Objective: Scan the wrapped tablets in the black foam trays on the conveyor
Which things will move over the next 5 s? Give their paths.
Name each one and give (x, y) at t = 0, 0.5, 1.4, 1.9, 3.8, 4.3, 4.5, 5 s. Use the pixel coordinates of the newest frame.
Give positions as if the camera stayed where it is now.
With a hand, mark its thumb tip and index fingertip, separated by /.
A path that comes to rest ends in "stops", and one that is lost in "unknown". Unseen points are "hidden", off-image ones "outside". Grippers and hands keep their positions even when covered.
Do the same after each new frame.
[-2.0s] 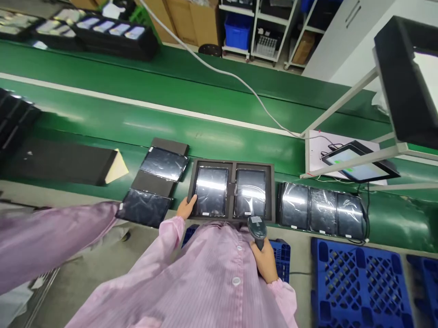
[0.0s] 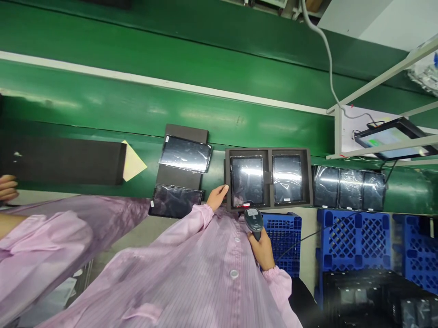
handheld barcode scanner: (254, 222) (254, 222) (321, 195) (391, 224) hidden hidden hidden (299, 215)
black foam tray with two tablets: (268, 179) (268, 179) (248, 181) (267, 194) (418, 196) stops
left hand: (229, 186)/(230, 186) (230, 186)/(230, 186) (242, 188)/(234, 186) (272, 197)/(264, 192) (299, 213)/(293, 213) (274, 203)/(273, 203) (273, 202)/(273, 203) (249, 201)/(246, 194)
right hand: (250, 231)/(251, 224) (251, 231)/(252, 224) (316, 200)/(313, 199) (384, 227)/(373, 217) unknown

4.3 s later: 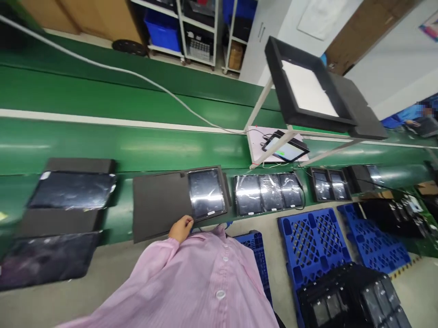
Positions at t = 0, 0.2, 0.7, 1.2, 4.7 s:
black foam sheet with one tablet: (179, 200) (180, 200) (182, 198) (182, 198) (317, 193)
left hand: (192, 222)/(193, 223) (189, 221)/(190, 223) (157, 228)/(156, 221) (155, 228)/(154, 221) (308, 198)/(302, 197)

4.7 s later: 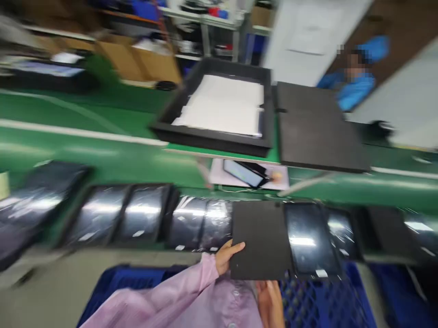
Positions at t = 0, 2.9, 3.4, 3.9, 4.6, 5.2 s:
handheld barcode scanner: hidden hidden hidden (129, 248) (119, 251) (120, 250)
black foam sheet with one tablet: (282, 240) (369, 225) stops
black foam tray with two tablets: (120, 216) (120, 216) (117, 214) (129, 211) (136, 212) (135, 212)
left hand: (244, 245)/(247, 241) (121, 245)/(122, 251) (92, 241)/(96, 248) (72, 221)/(73, 214) (73, 229)/(80, 224) (71, 229)/(78, 225)

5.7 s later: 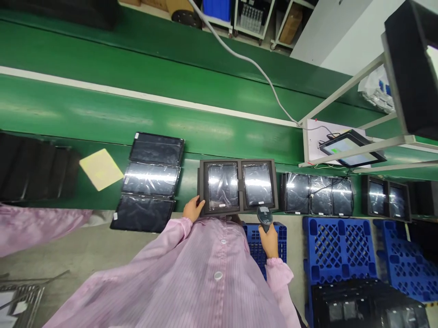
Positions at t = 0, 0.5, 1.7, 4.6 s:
handheld barcode scanner: (265, 218) (229, 220) (233, 224) hidden
black foam tray with two tablets: (240, 186) (241, 185) (239, 185) (387, 197)
left hand: (204, 201)/(202, 196) (205, 200)/(203, 198) (209, 196)/(204, 194) (280, 234)/(279, 234)
right hand: (261, 225)/(263, 222) (224, 230)/(226, 225) (229, 233)/(231, 227) unknown

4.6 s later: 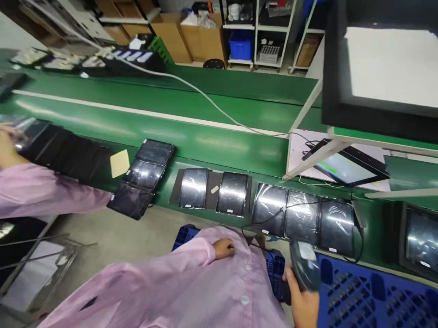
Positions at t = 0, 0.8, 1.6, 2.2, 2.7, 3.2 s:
handheld barcode scanner: hidden (230, 225) (192, 222) (179, 218) (179, 218) (205, 226)
left hand: (234, 251)/(234, 251) (175, 222)/(179, 219) (171, 204)/(174, 202) (170, 205)/(173, 209) (174, 206)/(174, 210) (180, 203)/(178, 208)

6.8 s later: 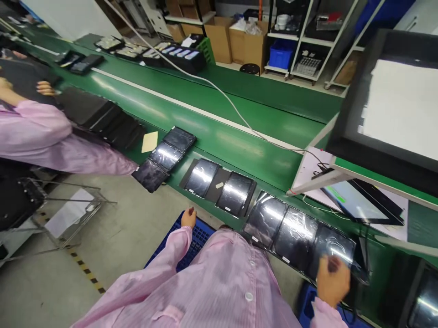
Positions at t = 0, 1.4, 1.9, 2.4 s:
black foam sheet with two tablets: hidden (284, 236) (298, 240) (299, 241)
left hand: (195, 211)/(195, 207) (251, 214)/(243, 207) (262, 218)/(254, 209) unknown
right hand: (323, 256)/(329, 254) (334, 263)/(337, 264) (334, 258)/(345, 257) (276, 228)/(279, 222)

